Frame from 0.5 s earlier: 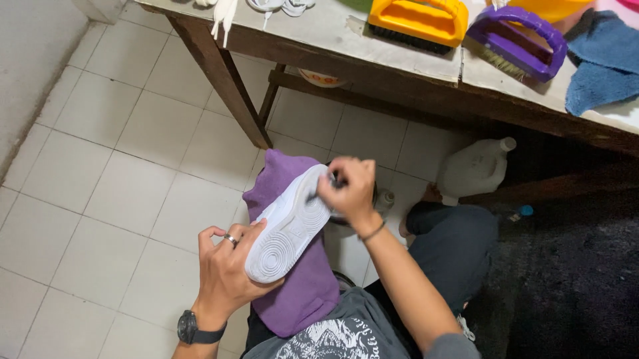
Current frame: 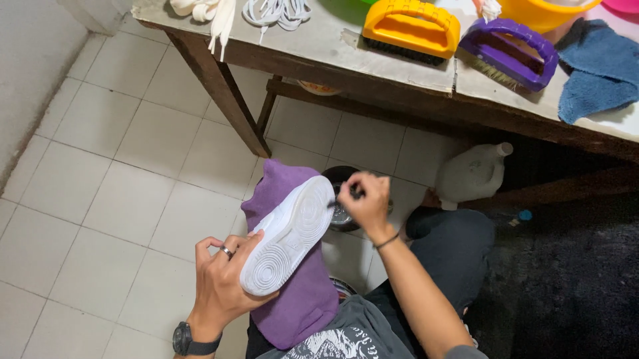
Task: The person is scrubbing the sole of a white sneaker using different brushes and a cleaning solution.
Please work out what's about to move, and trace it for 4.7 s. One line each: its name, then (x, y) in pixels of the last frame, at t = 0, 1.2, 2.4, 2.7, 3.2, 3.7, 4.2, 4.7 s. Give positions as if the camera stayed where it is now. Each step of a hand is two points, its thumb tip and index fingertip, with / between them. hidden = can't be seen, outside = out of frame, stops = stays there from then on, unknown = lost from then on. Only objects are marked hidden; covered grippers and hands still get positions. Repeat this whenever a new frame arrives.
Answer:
white sneaker: (288, 236) (324, 208) (344, 173) (346, 178) (341, 186) (341, 189) (336, 192) (337, 193)
small black brush: (347, 195) (413, 163) hidden hidden hidden hidden hidden hidden
white ribbed plastic bottle: (384, 212) (384, 212) (384, 212) (391, 183) (392, 189) (368, 194) (357, 196) (358, 194)
left hand: (285, 285)/(260, 235) (311, 259)/(290, 205) (328, 187)/(336, 156) (331, 193)/(338, 163) (327, 199)/(337, 169) stops
right hand: (346, 187)/(346, 187) (436, 172)/(434, 171) (395, 206)/(408, 188) (378, 201)/(405, 184) (381, 207)/(408, 197) (373, 225)/(374, 187) (368, 232)/(370, 197) (369, 229)/(376, 198)

